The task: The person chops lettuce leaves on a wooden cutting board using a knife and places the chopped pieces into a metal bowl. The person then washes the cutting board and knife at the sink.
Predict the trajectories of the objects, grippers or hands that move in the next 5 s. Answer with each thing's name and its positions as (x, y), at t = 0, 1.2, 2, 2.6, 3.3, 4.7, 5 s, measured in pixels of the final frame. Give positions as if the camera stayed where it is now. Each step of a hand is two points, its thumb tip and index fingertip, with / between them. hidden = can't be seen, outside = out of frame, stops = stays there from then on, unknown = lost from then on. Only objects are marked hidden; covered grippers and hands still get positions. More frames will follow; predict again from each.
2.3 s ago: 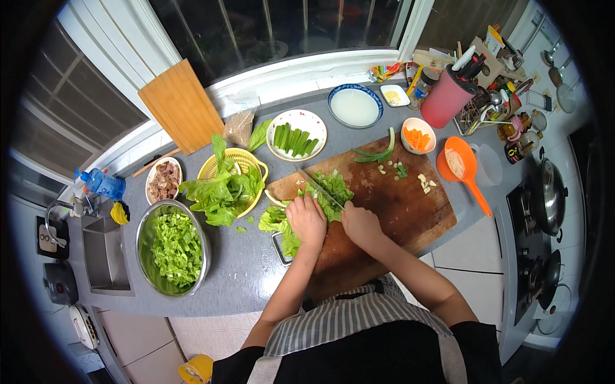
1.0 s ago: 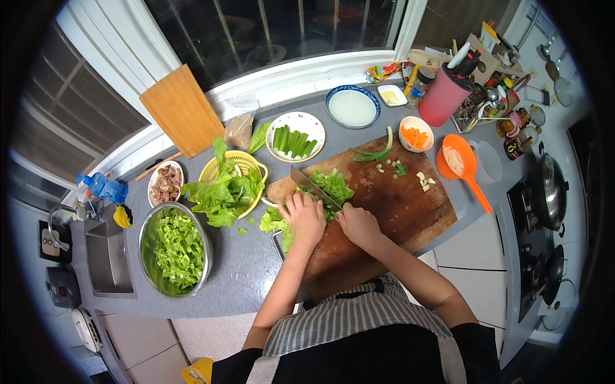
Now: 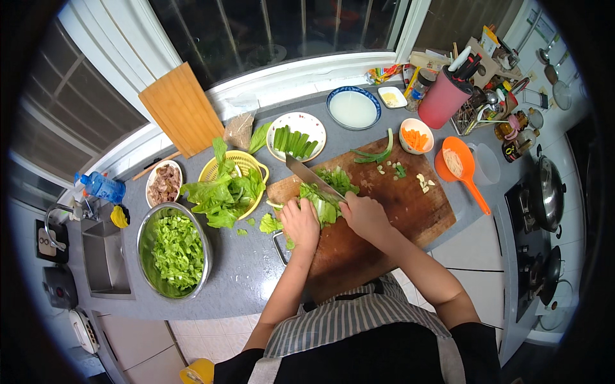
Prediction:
cleaver with red and black handle: (316, 180) (313, 187) (310, 188) (312, 188) (306, 196) (301, 211) (299, 202)
left hand: (310, 205)/(305, 205) (301, 206)/(296, 200) (296, 203)/(293, 204) (286, 198)/(290, 201) (298, 210)/(297, 210) (304, 225)/(303, 221) (295, 225)/(296, 220)
right hand: (342, 205)/(351, 205) (335, 212)/(345, 212) (335, 214)/(345, 215) (336, 213)/(345, 214) (329, 218)/(340, 219) (321, 231)/(333, 231) (324, 222)/(335, 223)

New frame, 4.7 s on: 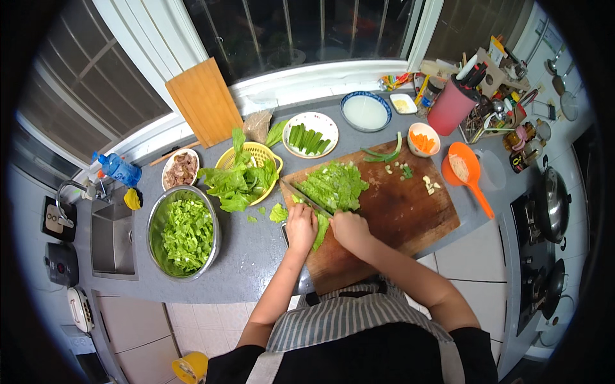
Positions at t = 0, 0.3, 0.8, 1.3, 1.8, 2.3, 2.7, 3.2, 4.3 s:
cleaver with red and black handle: (310, 201) (309, 190) (312, 195) (310, 199) (316, 199) (314, 205) (315, 224) (314, 229) (317, 215)
left hand: (312, 214)/(311, 211) (303, 213)/(304, 208) (314, 224)/(312, 215) (305, 218)/(303, 216) (307, 228)/(305, 223) (310, 233)/(310, 228) (310, 239)/(313, 235) (302, 240)/(306, 236) (315, 236)/(315, 232)
right hand: (328, 220)/(339, 222) (331, 210)/(341, 213) (331, 217)/(341, 220) (336, 219)/(348, 221) (338, 223)/(347, 224) (334, 229)/(344, 230) (332, 238)/(343, 239) (336, 248)/(347, 248) (337, 239)/(348, 239)

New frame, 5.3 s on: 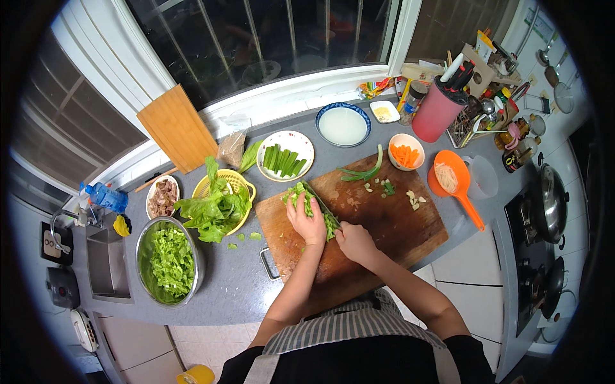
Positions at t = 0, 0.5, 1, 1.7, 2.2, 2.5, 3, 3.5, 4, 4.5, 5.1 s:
cleaver with red and black handle: (324, 204) (212, 226) (219, 218) (342, 196) (345, 196) (343, 197) (298, 216) (290, 222) (316, 200) (339, 198) (327, 220)
bunch of lettuce leaves: (312, 205) (198, 231) hidden hidden hidden hidden hidden hidden hidden hidden hidden
bunch of lettuce leaves: (212, 208) (212, 208) (212, 208) (214, 210) (191, 210) (266, 222) (275, 229) (284, 231) (281, 195) (307, 215) (298, 212)
left hand: (313, 200)/(303, 193) (195, 220)/(184, 215) (157, 238)/(150, 231) (224, 210)/(216, 198) (196, 216)/(196, 194) (264, 228)/(266, 198) (294, 253)/(270, 227) (286, 246)/(279, 236) (280, 196)/(266, 185) (302, 233)/(292, 208) (299, 214)/(288, 200)
right hand: (336, 231)/(344, 234) (237, 251)/(247, 250) (242, 234)/(248, 242) (359, 223)/(363, 232) (358, 223)/(360, 231) (355, 224)/(356, 230) (326, 239)/(339, 241) (316, 242)/(325, 242) (334, 230)/(342, 233) (358, 225)/(366, 231) (342, 243)/(350, 249)

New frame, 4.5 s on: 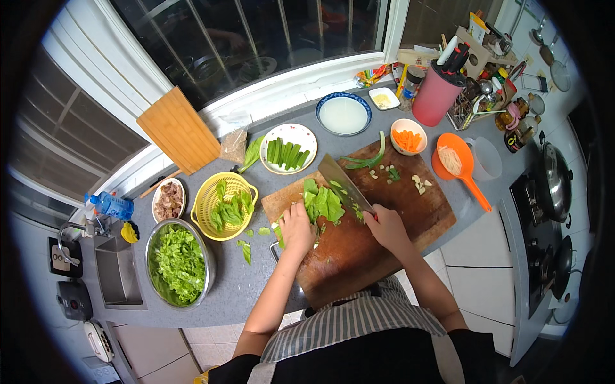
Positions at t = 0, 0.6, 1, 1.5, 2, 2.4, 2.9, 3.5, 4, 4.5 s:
cleaver with red and black handle: (345, 187) (334, 211) (346, 205) (321, 191) (314, 205) (314, 213) (314, 199) (332, 205) (319, 188) (321, 191)
bunch of lettuce leaves: (313, 206) (304, 205) (310, 218) (306, 216) (308, 216) (308, 215) (290, 204) (312, 209) stops
left hand: (310, 225)/(299, 201) (306, 206)/(293, 193) (317, 223)/(303, 202) (326, 226)/(297, 202) (322, 233)/(297, 218) (319, 235)/(301, 223) (296, 212)/(281, 200) (321, 213)/(303, 201) (317, 210)/(309, 203) (315, 209)/(308, 205)
right hand: (365, 213)/(374, 218) (351, 232)/(359, 237) (364, 231)/(371, 235) (351, 213)/(361, 217) (347, 222)/(360, 222) (343, 227)/(354, 226) (342, 219)/(352, 223) (352, 224)/(362, 226) (349, 207)/(360, 211) (347, 210)/(357, 212)

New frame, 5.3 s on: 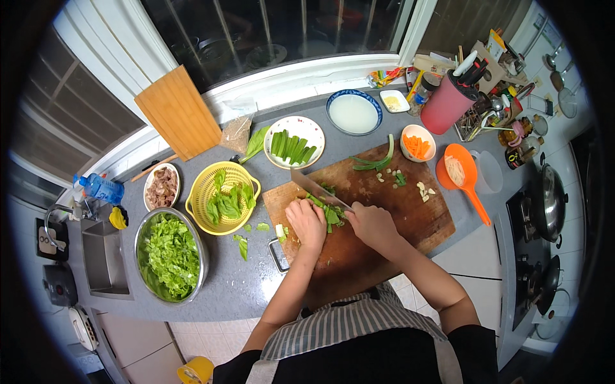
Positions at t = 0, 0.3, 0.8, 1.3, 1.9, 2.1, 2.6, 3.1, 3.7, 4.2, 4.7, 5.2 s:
cleaver with red and black handle: (320, 190) (315, 196) (319, 199) (315, 196) (314, 194) (316, 208) (310, 200) (306, 199) (306, 213) (325, 193) (316, 213) (309, 205)
left hand: (315, 206)/(310, 204) (317, 209)/(312, 208) (315, 217)/(312, 213) (312, 217)/(310, 215) (308, 222)/(309, 216) (309, 223)/(310, 219) (308, 223)/(306, 221) (307, 225)/(307, 223) (310, 231)/(311, 229) (310, 234)/(305, 224) (305, 222)/(303, 221) (299, 227)/(298, 223)
right hand: (348, 215)/(358, 217) (335, 214)/(345, 216) (343, 220)/(353, 221) (343, 218)/(354, 221) (341, 217)/(352, 219) (340, 224)/(351, 226) (337, 221)/(348, 223) (333, 221)/(343, 224) (333, 233)/(344, 235) (350, 217)/(359, 220) (340, 231)/(350, 233) (335, 229)/(346, 231)

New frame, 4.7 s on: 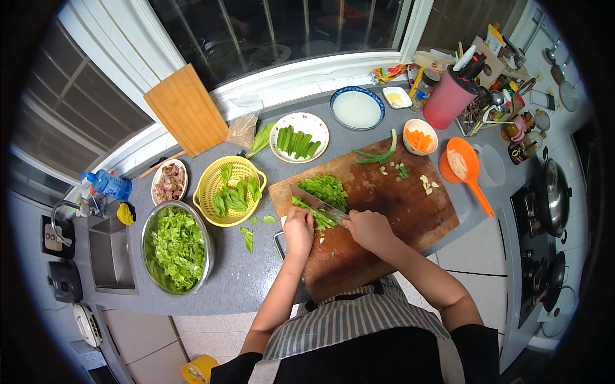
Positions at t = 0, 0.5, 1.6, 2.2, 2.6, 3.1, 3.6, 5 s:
cleaver with red and black handle: (320, 204) (313, 195) (304, 195) (310, 198) (317, 193) (324, 195) (304, 213) (197, 228)
bunch of lettuce leaves: (321, 199) (319, 197) (318, 199) (317, 202) (317, 202) (315, 205) (318, 199) (162, 241)
small torn lettuce scrap: (247, 238) (247, 238) (247, 238) (248, 233) (257, 224) (292, 211) hidden hidden
left hand: (309, 213)/(308, 212) (303, 218)/(302, 214) (299, 221)/(296, 217) (266, 233)/(263, 229) (255, 226)/(255, 222) (291, 217)/(287, 206) (300, 227)/(302, 222) (175, 223)/(167, 218)
right hand: (344, 221)/(354, 223) (339, 219)/(350, 221) (328, 218)/(338, 219) (333, 222)/(343, 223) (342, 220)/(354, 224) (347, 223)/(358, 227) (330, 233)/(340, 233) (225, 251)/(237, 251)

